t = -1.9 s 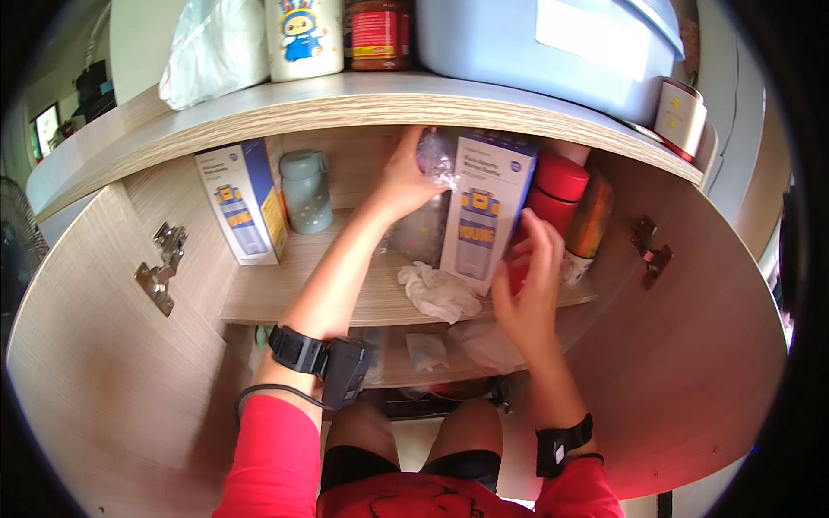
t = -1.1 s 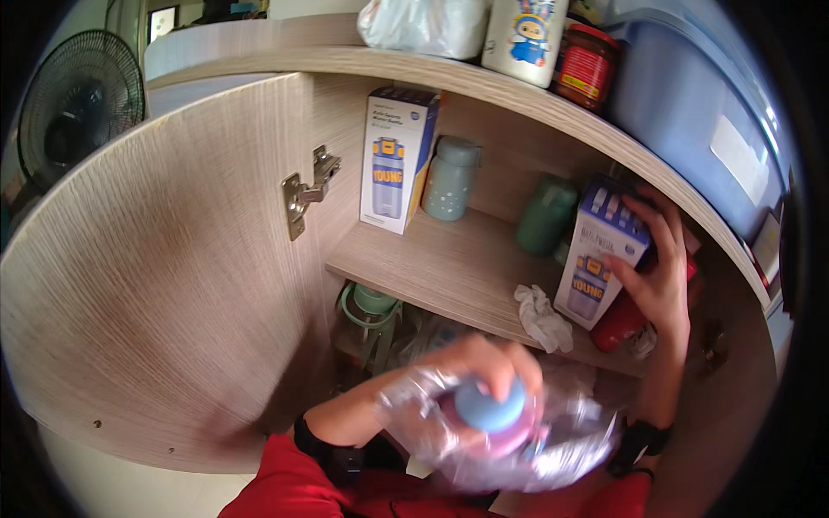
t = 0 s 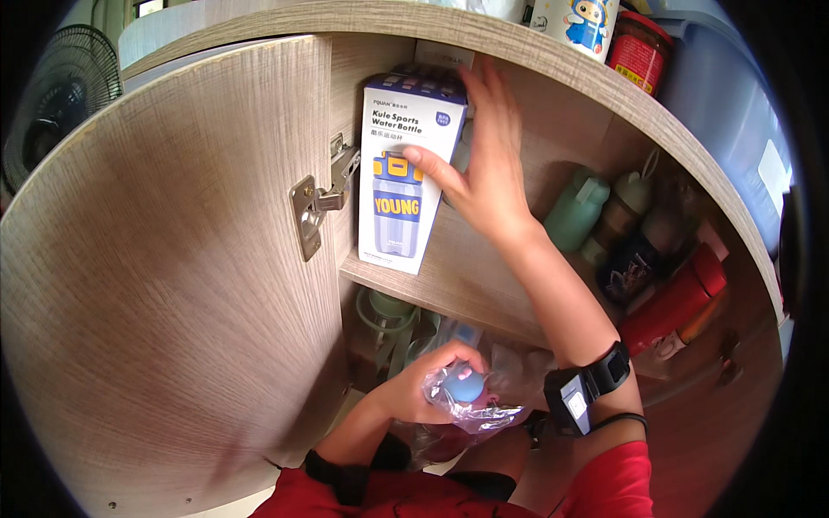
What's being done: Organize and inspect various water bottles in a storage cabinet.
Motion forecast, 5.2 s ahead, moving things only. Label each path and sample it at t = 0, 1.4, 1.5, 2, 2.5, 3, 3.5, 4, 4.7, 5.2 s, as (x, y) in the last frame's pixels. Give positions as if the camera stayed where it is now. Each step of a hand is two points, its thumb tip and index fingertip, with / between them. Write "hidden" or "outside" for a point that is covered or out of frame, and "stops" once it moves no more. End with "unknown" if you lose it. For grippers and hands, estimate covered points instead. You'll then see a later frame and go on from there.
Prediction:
clear bottle with pink and blue lid in plastic wrap: (464, 412) (449, 420) (450, 420) (448, 420) (446, 421) (449, 420) (454, 425) (455, 421) (500, 369) (556, 287)
left hand: (467, 415)/(475, 370) (445, 431)/(459, 395) (445, 432)/(459, 395) (444, 434)/(461, 398) (437, 437)/(458, 399) (446, 434)/(459, 400) (446, 440)/(466, 402) (449, 435)/(466, 401) (498, 273)/(504, 275) (574, 139)/(579, 149)
right hand: (416, 151)/(464, 78) (412, 246)/(459, 188) (432, 233)/(454, 195) (429, 219)/(422, 193) (445, 178)/(437, 174) (468, 141)/(459, 127) (443, 183)/(439, 162) (467, 116)/(460, 95) (564, 314)/(551, 287) (633, 191)/(579, 175)

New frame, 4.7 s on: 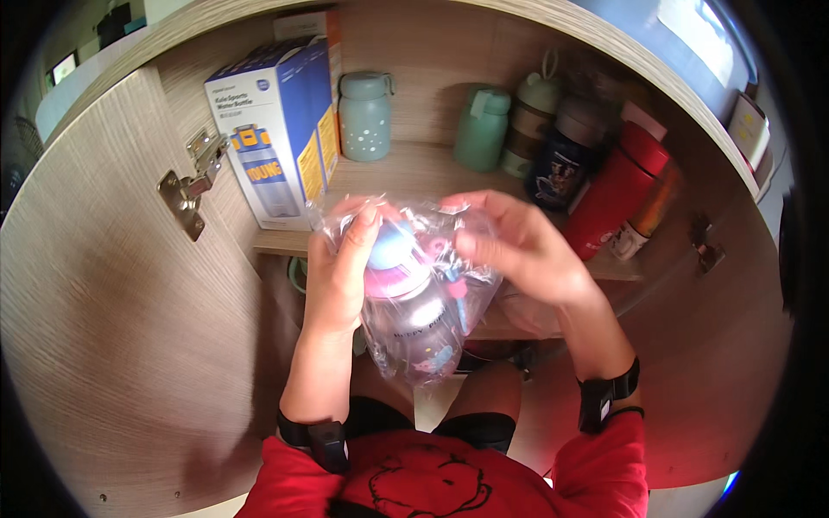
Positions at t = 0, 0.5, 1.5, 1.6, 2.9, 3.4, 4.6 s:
clear bottle with pink and blue lid in plastic wrap: (411, 304) (440, 201) (433, 374) (428, 370) (422, 359) (413, 389) (406, 426)
crumpled white wipe: (487, 232) (487, 232) (487, 232) (487, 232) (487, 232) (487, 232) (470, 145)
mint green bottle with loop lid: (482, 128) (482, 128) (482, 128) (482, 128) (443, 206) (345, 293) (370, 367)
left hand: (369, 203)/(387, 205) (409, 44)/(428, 54) (448, 342)/(464, 311) (453, 347)/(466, 319) (373, 292)/(389, 273) (323, 370)/(384, 301) (342, 411)/(354, 345)
right hand: (467, 229)/(453, 206) (480, 67)/(435, 79) (447, 283)/(427, 253) (453, 218)/(451, 192) (484, 168)/(462, 111) (496, 237)/(480, 182) (470, 148)/(463, 149)

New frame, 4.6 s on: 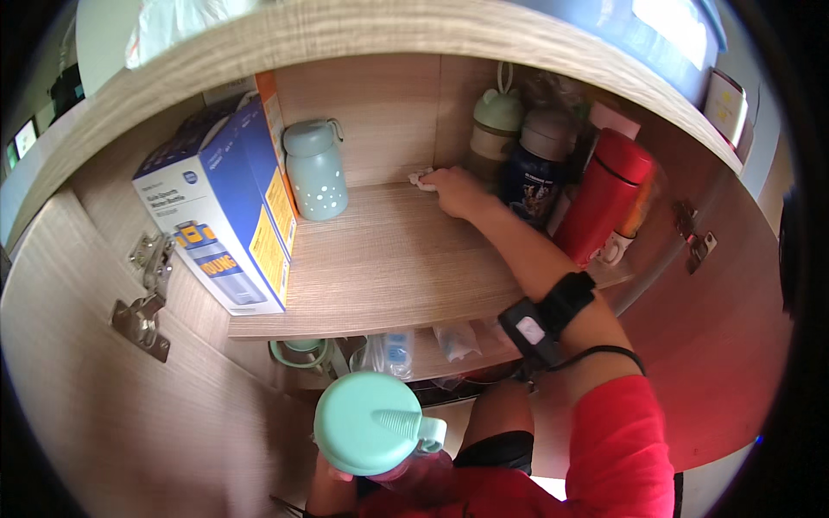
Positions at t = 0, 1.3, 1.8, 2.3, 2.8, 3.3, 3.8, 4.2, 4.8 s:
clear bottle with pink and blue lid in plastic wrap: (421, 474) (411, 478) (407, 485) (414, 480) (425, 478) (421, 477) hidden hidden hidden
crumpled white wipe: (424, 180) (430, 200) (494, 245) stops
mint green bottle with loop lid: (372, 425) (374, 428) (388, 429) (399, 424) (400, 423) (401, 424) (418, 422) (411, 418) (420, 421)
pale blue bottle with white dots: (316, 170) (316, 170) (316, 170) (401, 197) (407, 206) stops
stacked container with green bear lid: (492, 139) (492, 139) (492, 139) (492, 139) (485, 153) (465, 151) (331, 153) (299, 165) (304, 165)
left hand: (355, 473)/(350, 409) (345, 470)/(350, 403) (351, 481)/(366, 411) (352, 479)/(372, 407) (354, 475)/(382, 401) (352, 472)/(383, 398) (360, 466)/(396, 390) (338, 464)/(394, 389) (368, 475)/(393, 387)
right hand: (425, 184)/(418, 185) (450, 229)/(439, 221) (360, 171)/(372, 133) (389, 166)/(415, 129) (472, 102)/(473, 52) (463, 112)/(449, 73) (341, 128)/(341, 80) (287, 145)/(287, 97) (298, 149)/(281, 93)

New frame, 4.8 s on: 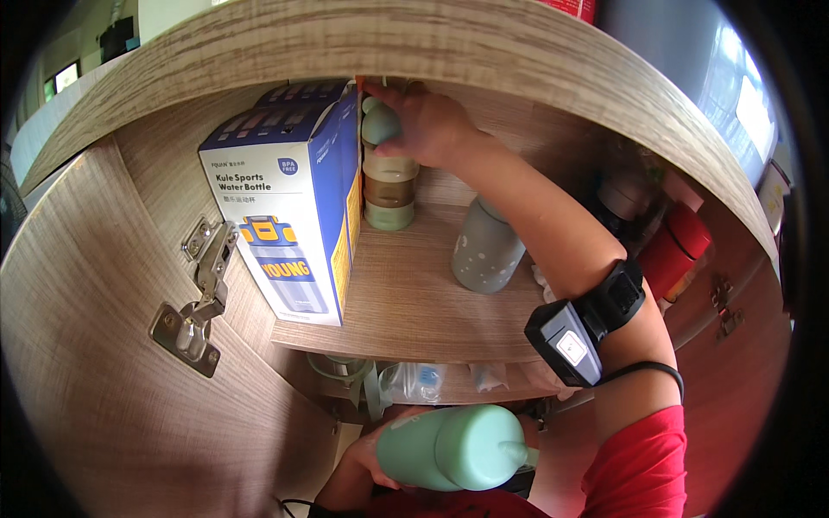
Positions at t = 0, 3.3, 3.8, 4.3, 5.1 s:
clear bottle with pink and blue lid in plastic wrap: hidden hidden hidden (436, 481) (480, 460)
crumpled white wipe: (541, 278) hidden (502, 259) (478, 260) hidden
mint green bottle with loop lid: (451, 448) hidden hidden (382, 415) (501, 350)
right hand: (382, 149)/(373, 85) (516, 245)/(518, 233) (501, 289)/(494, 259) (492, 294)/(467, 272) (520, 338)/(527, 253)

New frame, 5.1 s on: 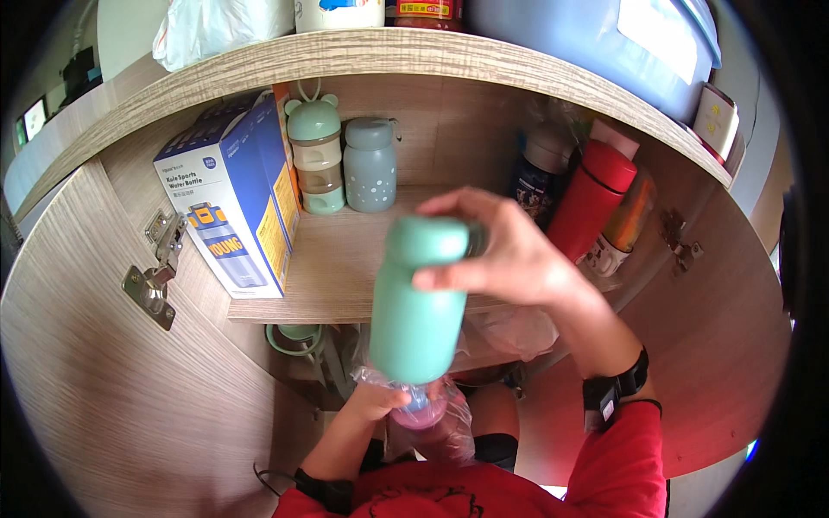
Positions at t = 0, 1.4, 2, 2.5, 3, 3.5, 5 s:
clear bottle with pink and blue lid in plastic wrap: (427, 417) (382, 326) (323, 195) (325, 185) (334, 190) (345, 185) (368, 187)
mint green bottle with loop lid: (420, 300) (441, 153) stops
left hand: (408, 391)/(431, 354) (291, 213)/(310, 170) (301, 86)/(294, 79) (316, 80)/(308, 73) (311, 145)/(286, 100) (326, 212)/(310, 193) (345, 92)/(340, 77)
right hand: (423, 281)/(431, 208) (519, 317)/(447, 233) (349, 230)/(361, 186) (330, 190)/(350, 158) (374, 169)/(371, 158) (422, 155)/(416, 146) (405, 184)/(403, 178)

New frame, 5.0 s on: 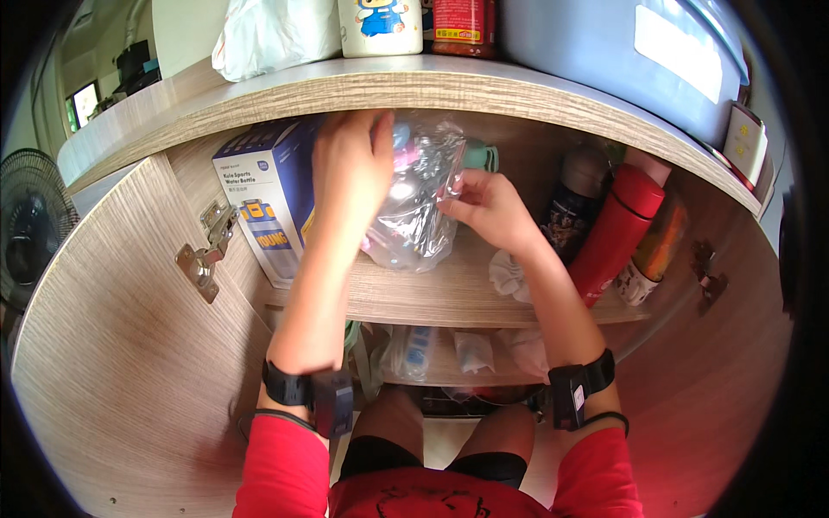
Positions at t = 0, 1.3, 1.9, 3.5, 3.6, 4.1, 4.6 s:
clear bottle with pink and blue lid in plastic wrap: (408, 201) (400, 203) (394, 198) (386, 194) (370, 197) (362, 189) (362, 187)
red thermos: (615, 236) (615, 236) (615, 236) (615, 236) (615, 236) (618, 235) (445, 171)
left hand: (388, 115)/(385, 100) (359, 161)/(350, 144) (316, 129)/(314, 129) (354, 132)/(350, 114) (340, 160)/(341, 141) (368, 247)/(342, 221) (355, 248)/(341, 225)
right hand: (443, 200)/(442, 195) (427, 198)/(430, 193) (410, 218)/(439, 167) (371, 284)/(374, 216) (577, 262)/(617, 230) (608, 240)/(646, 218) (438, 179)/(470, 143)

